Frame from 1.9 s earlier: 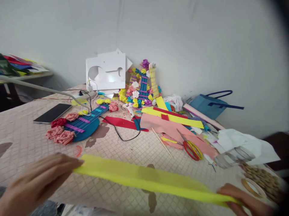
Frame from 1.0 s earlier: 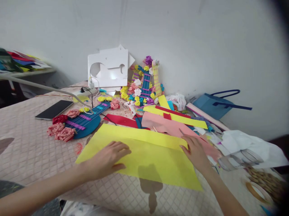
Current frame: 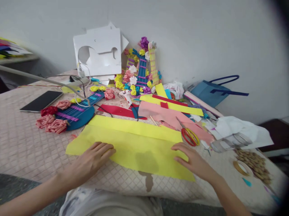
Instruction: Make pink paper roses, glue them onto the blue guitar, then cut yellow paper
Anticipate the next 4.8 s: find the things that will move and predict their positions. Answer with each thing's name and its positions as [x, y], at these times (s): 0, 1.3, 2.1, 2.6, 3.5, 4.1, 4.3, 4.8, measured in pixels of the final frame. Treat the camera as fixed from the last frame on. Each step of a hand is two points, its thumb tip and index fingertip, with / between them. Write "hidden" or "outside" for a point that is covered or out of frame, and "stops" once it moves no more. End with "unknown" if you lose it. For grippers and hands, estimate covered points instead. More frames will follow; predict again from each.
large yellow paper sheet: [135, 146] [131, 139] [130, 139] [128, 138] [127, 141] [134, 149] [134, 150] [134, 146]
red and yellow scissors: [187, 134] [187, 134] [186, 132] [196, 144] [194, 155] [165, 131] [164, 131] [170, 122]
thin wooden stick: [154, 121] [154, 121] [154, 121] [154, 121] [154, 121] [154, 121] [154, 121] [151, 130]
right hand: [176, 156]/[172, 151] [181, 152]/[181, 150] [185, 134]/[191, 136] [193, 149]/[196, 142] [193, 162]/[193, 151] [167, 136]/[167, 131] [166, 135]/[166, 130] [172, 126]/[169, 122]

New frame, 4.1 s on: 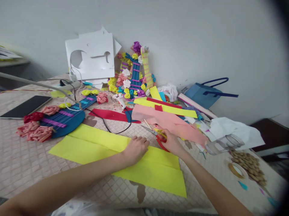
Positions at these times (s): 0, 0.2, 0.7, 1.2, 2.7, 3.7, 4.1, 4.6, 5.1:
large yellow paper sheet: [124, 156] [124, 158] [124, 153] [124, 153] [124, 153] [123, 151] [120, 150] [117, 143] [116, 143]
red and yellow scissors: [158, 135] [158, 135] [164, 126] [165, 130] [180, 148] [184, 154] [186, 155] [196, 160] [204, 172]
thin wooden stick: [149, 125] [149, 125] [143, 136] [149, 132] stops
black power cord: [114, 133] [114, 133] [114, 133] [108, 129] [117, 130] [114, 127] stops
left hand: [145, 149]/[146, 148] [141, 145]/[143, 144] [138, 137]/[140, 138] [130, 129]/[134, 127] [116, 120]/[118, 117] [126, 138]/[129, 134] [125, 132]/[125, 134] [153, 148]/[153, 144] [160, 153]/[157, 150]
right hand: [161, 140]/[161, 135] [161, 139]/[160, 133] [167, 129]/[164, 125] [167, 133]/[165, 129] [180, 153]/[181, 146] [182, 158]/[183, 149] [184, 160]/[185, 151] [196, 165]/[194, 155] [205, 178]/[202, 167]

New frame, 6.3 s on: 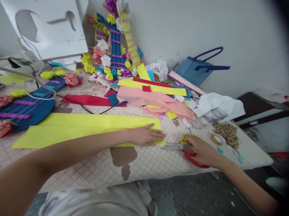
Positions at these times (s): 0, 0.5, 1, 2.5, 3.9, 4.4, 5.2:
red and yellow scissors: [183, 148] [183, 147] [185, 148] [180, 148] [177, 148] [174, 148] [172, 148]
right hand: [187, 153]/[183, 144] [186, 151]/[185, 146] [187, 152]/[189, 147] [183, 152]/[182, 146] [182, 151]/[182, 148] [178, 152]/[177, 146] [175, 153]/[175, 146]

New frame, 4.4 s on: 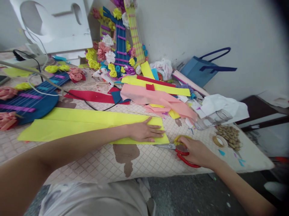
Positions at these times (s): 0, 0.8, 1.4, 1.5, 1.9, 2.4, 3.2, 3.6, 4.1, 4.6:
red and yellow scissors: [176, 148] [174, 147] [175, 148] [174, 148] [172, 148] [171, 149] [168, 148] [166, 149] stops
left hand: [155, 142]/[165, 139] [155, 142]/[166, 139] [155, 142]/[165, 139] [155, 142]/[165, 139] [155, 142]/[166, 139] [155, 142]/[166, 139] [156, 142]/[165, 138] [155, 141]/[165, 139] [145, 138]/[156, 138] [140, 139]/[152, 137]
right hand: [179, 152]/[179, 145] [177, 153]/[177, 146] [179, 154]/[178, 146] [178, 153]/[177, 146] [175, 154]/[176, 148] [174, 155]/[173, 146] [171, 155]/[172, 148] [171, 155]/[171, 148] [171, 154]/[170, 147] [168, 155]/[169, 148]

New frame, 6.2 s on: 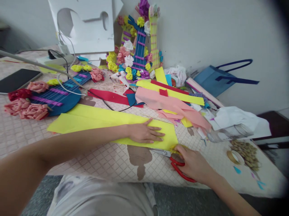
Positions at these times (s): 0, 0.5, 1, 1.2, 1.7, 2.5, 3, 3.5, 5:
red and yellow scissors: [171, 155] [180, 160] [179, 152] [178, 152] [180, 161] [179, 161] [177, 159] [181, 160] [168, 156]
left hand: [154, 143]/[165, 143] [156, 139]/[166, 137] [161, 149]/[156, 149] [154, 142]/[151, 145] [145, 137]/[146, 134] [144, 131]/[142, 131] [145, 131]/[143, 130] [145, 130]/[142, 130] [143, 141]/[155, 141]
right hand: [174, 161]/[175, 155] [186, 165]/[185, 158] [187, 158]/[185, 149] [186, 158]/[184, 149] [185, 168]/[184, 160] [184, 168]/[185, 161] [183, 165]/[184, 160] [188, 167]/[188, 160] [171, 162]/[173, 156]

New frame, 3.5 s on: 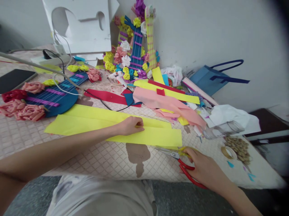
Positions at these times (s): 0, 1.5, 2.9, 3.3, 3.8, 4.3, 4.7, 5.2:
red and yellow scissors: [178, 157] [166, 153] [163, 152] [163, 151] [162, 152] [159, 151] [158, 151] [155, 151]
left hand: [143, 129]/[140, 128] [141, 139]/[152, 139] stops
right hand: [184, 163]/[184, 156] [169, 159]/[170, 153] [168, 157]/[168, 151] [166, 158]/[167, 150] [167, 157]/[167, 152] [162, 158]/[164, 151] [160, 159]/[162, 150] [159, 157]/[161, 151]

